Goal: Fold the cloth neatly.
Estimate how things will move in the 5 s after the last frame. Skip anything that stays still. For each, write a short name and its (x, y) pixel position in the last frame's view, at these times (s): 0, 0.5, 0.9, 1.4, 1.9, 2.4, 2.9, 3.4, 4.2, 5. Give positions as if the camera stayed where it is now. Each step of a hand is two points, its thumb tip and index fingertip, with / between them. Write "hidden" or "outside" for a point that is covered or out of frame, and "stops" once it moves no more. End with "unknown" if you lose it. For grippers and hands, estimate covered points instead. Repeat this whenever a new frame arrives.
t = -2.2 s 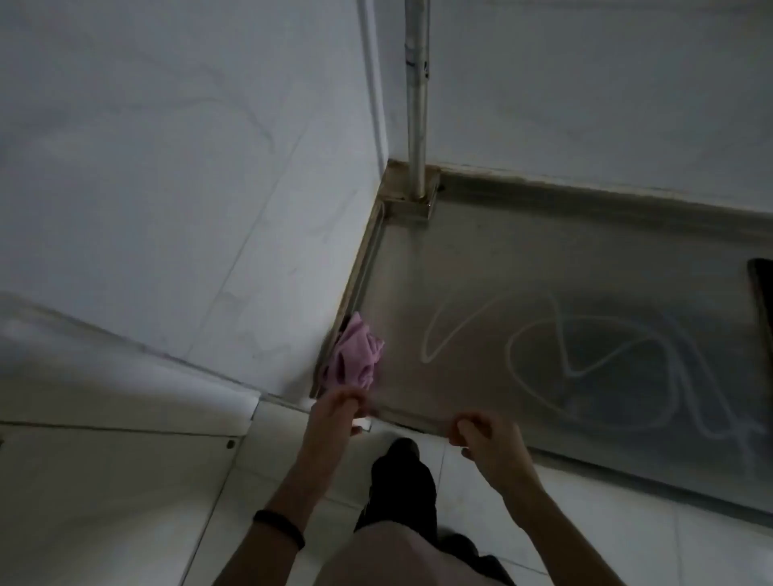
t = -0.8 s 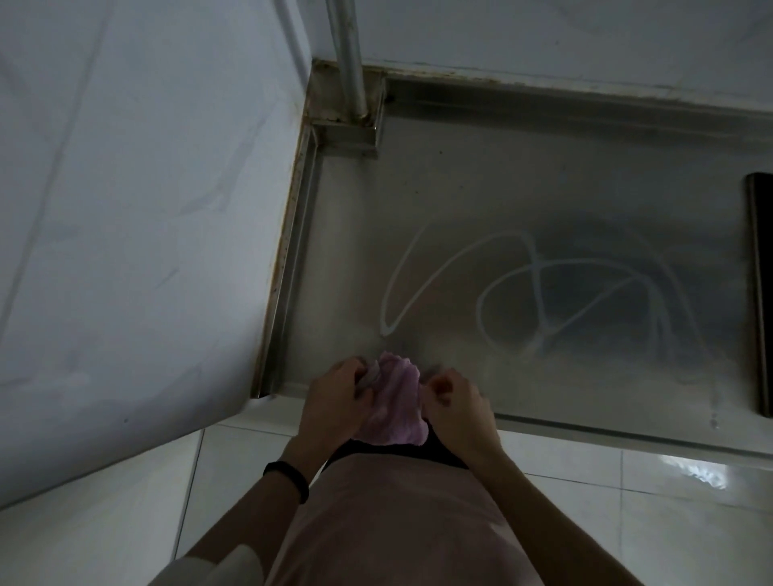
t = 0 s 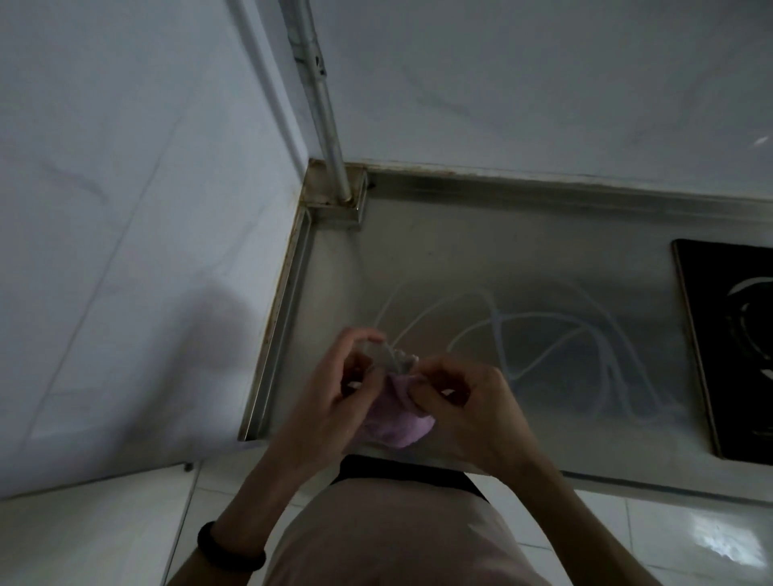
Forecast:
pink and grey cloth: (395, 405) (451, 310) (512, 173) (510, 181) (472, 148) (429, 94) (398, 8) (379, 130) (483, 148) (558, 147)
left hand: (385, 370)/(388, 344) (400, 309)/(406, 279) (326, 146)/(334, 153) (399, 67)/(410, 67) outside outside outside outside (416, 63)/(415, 67) (484, 101)/(577, 42)
right hand: (410, 382)/(404, 384) (541, 273)/(544, 268) (772, 129)/(768, 124) (722, 35)/outside (673, 107)/(679, 101) (394, 234)/(418, 197) (399, 239)/(423, 182) (478, 227)/(469, 223) (628, 44)/(600, 118) (599, 42)/(582, 43)

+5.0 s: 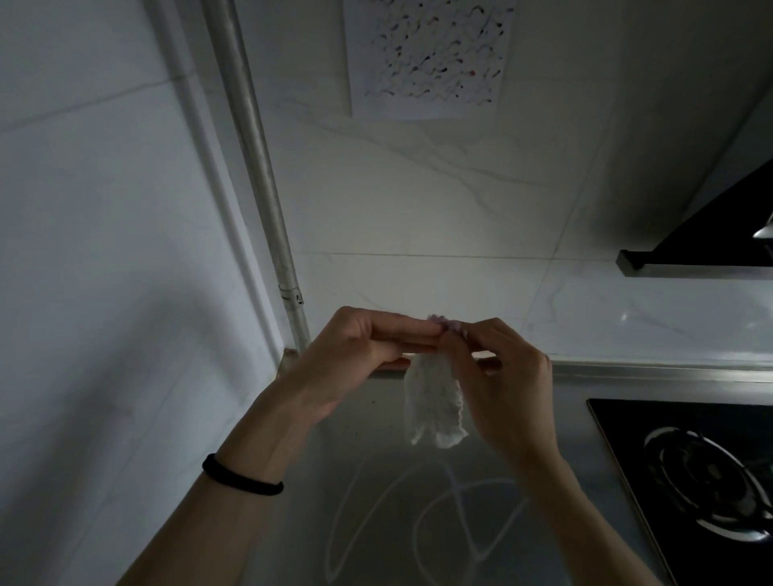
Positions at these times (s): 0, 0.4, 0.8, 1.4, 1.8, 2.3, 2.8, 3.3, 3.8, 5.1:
pink and grey cloth: (435, 389) (471, 420) (480, 373) (448, 366) (445, 359) (472, 367) (452, 354) (440, 371) (435, 393) (381, 443)
left hand: (399, 353)/(440, 330) (438, 391)/(444, 379) (412, 335)/(416, 330) (436, 288)/(432, 281) (441, 302)/(429, 271) (430, 399)/(440, 360) (361, 357)/(372, 357) (359, 314)/(367, 319) (403, 328)/(408, 327) (347, 446)/(353, 426)
right hand: (449, 331)/(442, 332) (506, 330)/(487, 337) (542, 323)/(525, 328) (483, 300)/(485, 277) (460, 308)/(453, 276) (474, 294)/(468, 292) (551, 313)/(546, 309) (536, 313)/(527, 317) (475, 326)/(465, 343) (420, 437)/(421, 436)

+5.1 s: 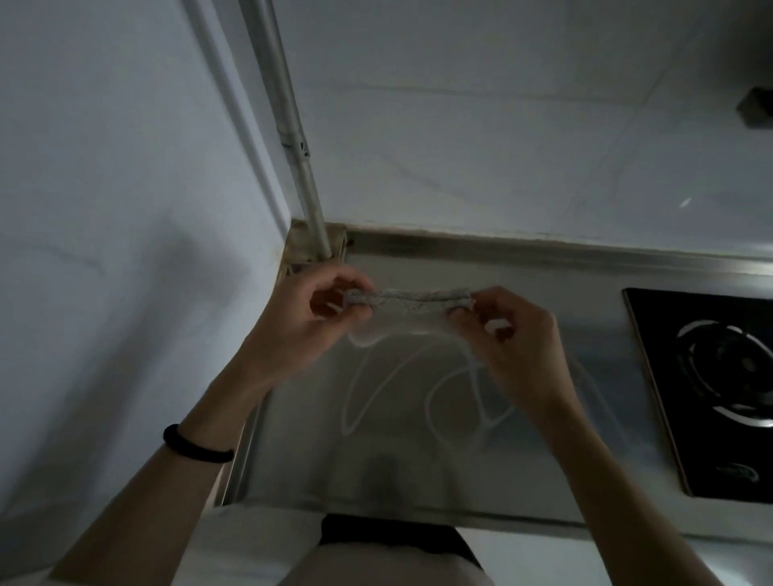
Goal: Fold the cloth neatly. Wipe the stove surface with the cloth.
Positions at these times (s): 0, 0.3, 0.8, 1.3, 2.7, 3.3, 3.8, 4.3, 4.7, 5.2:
pink and grey cloth: (408, 314) (367, 463) (370, 438) (361, 314) (410, 428) (408, 272) (410, 426) (431, 271) (448, 279) (491, 310)
left hand: (367, 315)/(375, 294) (339, 414)/(343, 408) (302, 404)/(305, 372) (307, 401)/(303, 365) (353, 346)/(348, 319) (354, 353)/(348, 322) stops
right hand: (454, 310)/(457, 309) (400, 422)/(401, 414) (344, 470)/(343, 428) (342, 323)/(341, 298) (384, 447)/(393, 410) (390, 270)/(396, 251) (383, 440)/(395, 406) (412, 273)/(418, 253) (431, 282)/(435, 260) (469, 313)/(480, 292)

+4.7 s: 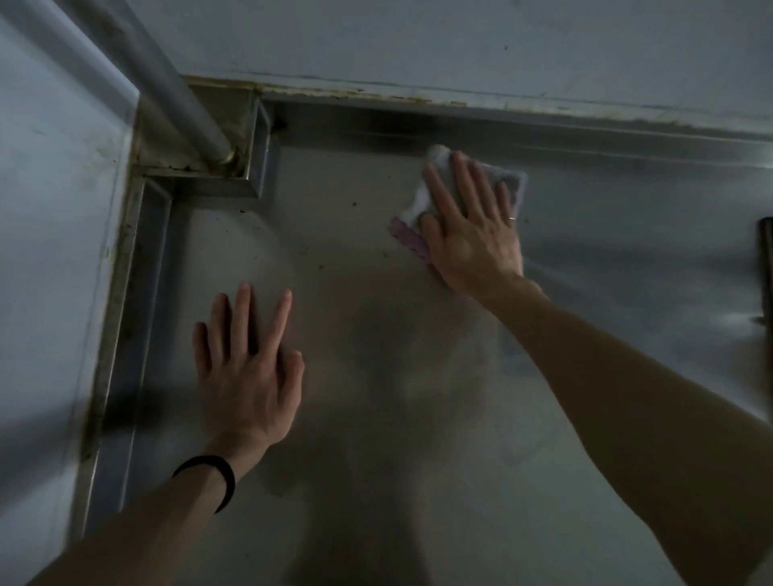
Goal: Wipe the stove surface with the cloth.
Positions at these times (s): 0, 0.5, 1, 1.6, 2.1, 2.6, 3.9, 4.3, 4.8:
pink and grey cloth: (459, 208) (532, 269) (518, 344) (414, 446) (557, 503) (414, 530) (606, 308) (593, 545) (616, 273)
left hand: (291, 348)/(278, 293) (290, 350)/(278, 293) (287, 346)/(276, 292) (289, 346)/(278, 293) (289, 348)/(278, 292) (460, 387)/(471, 319) (481, 381)/(483, 321) stops
right hand: (427, 215)/(437, 167) (494, 276)/(515, 231) (482, 367)/(489, 315) (365, 471)/(382, 409) (519, 518)/(539, 460) (364, 544)/(390, 485) (558, 315)/(586, 271) (543, 547)/(571, 495) (575, 273)/(608, 236)

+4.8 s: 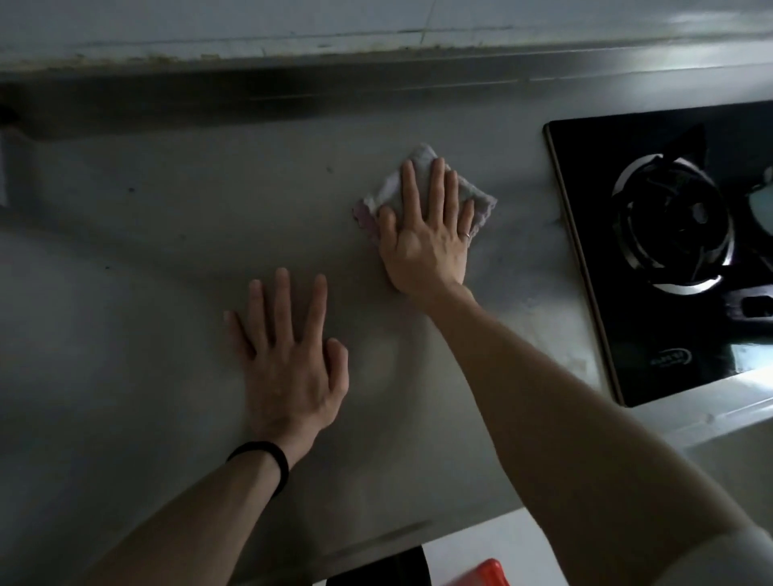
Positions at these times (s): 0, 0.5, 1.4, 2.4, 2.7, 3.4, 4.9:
pink and grey cloth: (425, 203) (510, 425) (583, 439) (472, 130) (453, 167) (548, 396) (444, 473)
left hand: (327, 341)/(312, 280) (326, 339)/(312, 279) (415, 297)/(400, 242) (413, 297)/(391, 243) (412, 300)/(392, 243) stops
right hand: (388, 212)/(411, 169) (476, 442)/(491, 393) (561, 458)/(558, 412) (441, 139)/(460, 98) (433, 185)/(423, 142) (517, 415)/(525, 369) (422, 493)/(399, 451)

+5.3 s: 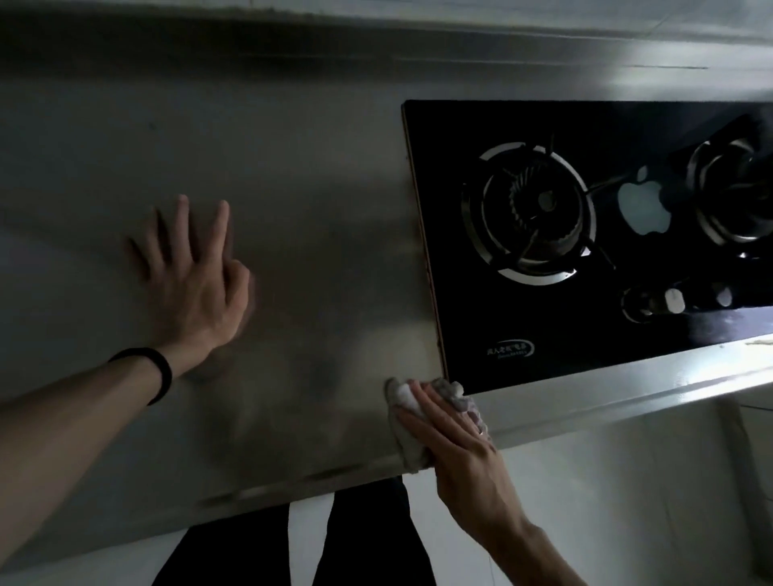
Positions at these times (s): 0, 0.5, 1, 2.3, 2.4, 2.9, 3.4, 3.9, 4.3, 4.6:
pink and grey cloth: (435, 420) (505, 323) (477, 300) (611, 324) (599, 328) (577, 325) (611, 279) (622, 201) (572, 114) (508, 114)
left hand: (232, 266)/(218, 209) (377, 260)/(368, 211) (372, 260)/(367, 208) (373, 260)/(368, 208) (373, 260)/(368, 208) (373, 261)/(369, 207) (373, 260)/(367, 207) (376, 260)/(366, 209) stops
right hand: (435, 440)/(401, 403) (508, 375)/(485, 337) (433, 314)/(453, 265) (584, 320)/(616, 293) (566, 319)/(605, 296) (543, 333)/(566, 295) (584, 266)/(617, 240) (593, 196)/(606, 162) (531, 152)/(523, 98) (486, 166)/(453, 98)

